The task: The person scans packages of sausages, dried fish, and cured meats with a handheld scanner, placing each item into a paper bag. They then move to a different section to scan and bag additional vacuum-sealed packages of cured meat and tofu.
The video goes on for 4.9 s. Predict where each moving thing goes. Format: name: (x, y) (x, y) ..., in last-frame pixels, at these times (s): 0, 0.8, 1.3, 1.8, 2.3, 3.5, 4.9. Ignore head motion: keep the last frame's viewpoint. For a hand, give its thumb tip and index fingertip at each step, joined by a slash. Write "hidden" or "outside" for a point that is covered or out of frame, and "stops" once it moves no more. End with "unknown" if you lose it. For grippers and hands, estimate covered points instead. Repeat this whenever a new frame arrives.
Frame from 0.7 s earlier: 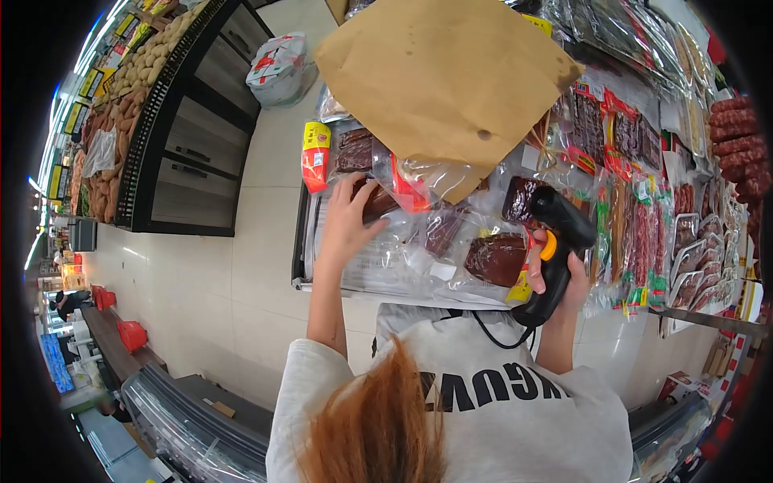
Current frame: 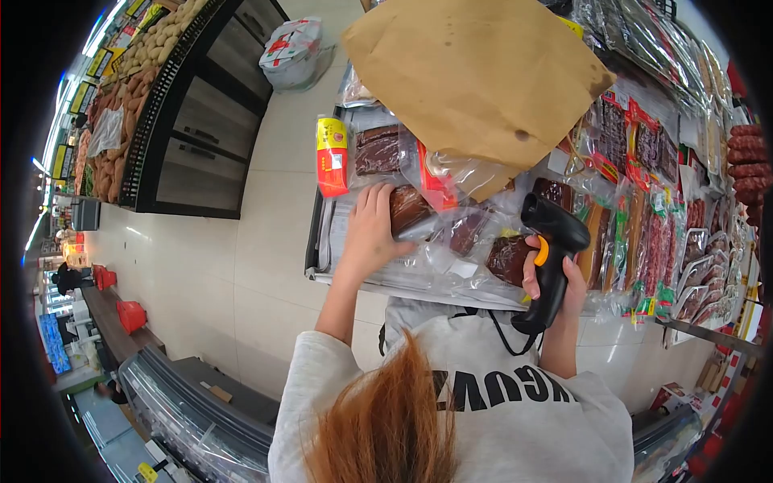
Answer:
black handheld barcode scanner: (552, 254) (551, 256) (544, 258) (565, 272) (648, 295) (681, 290) (630, 319)
vacuum-packed cured meat chunk: (405, 209) (370, 255) (390, 245) (393, 228) (381, 226) stops
flat labeled pack of dark cured meat: (667, 155) (667, 155) (667, 155) (667, 155) (667, 155) (666, 157) (611, 257)
left hand: (407, 239)/(393, 188) (360, 280)/(366, 232) (383, 269)/(395, 229) (376, 251)/(392, 205) (573, 269)/(580, 227) (674, 153)/(662, 129) (624, 249)/(639, 262)
right hand: (571, 257)/(530, 237) (568, 256)/(530, 239) (558, 256)/(518, 241) (572, 272)/(543, 254) (651, 300)/(639, 280) (688, 297)/(673, 272) (631, 350)/(632, 332)

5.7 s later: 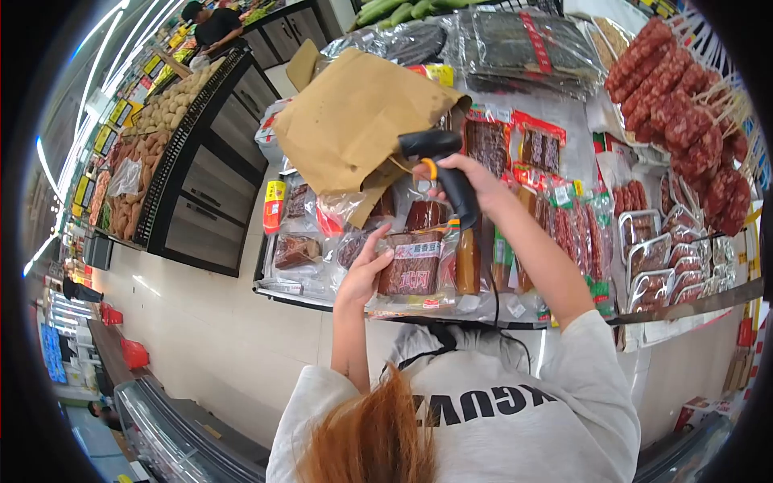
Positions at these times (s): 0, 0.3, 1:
black handheld barcode scanner: (444, 169) (415, 117) (425, 141)
flat labeled pack of dark cured meat: (411, 266) (405, 221) hidden
brown paper bag: (360, 121) (335, 118) (352, 110)
left hand: (393, 252)/(389, 226) (383, 214)/(382, 193) (360, 125)/(371, 123)
right hand: (443, 161)/(422, 164) (409, 106)/(385, 120) (418, 133)/(399, 143)

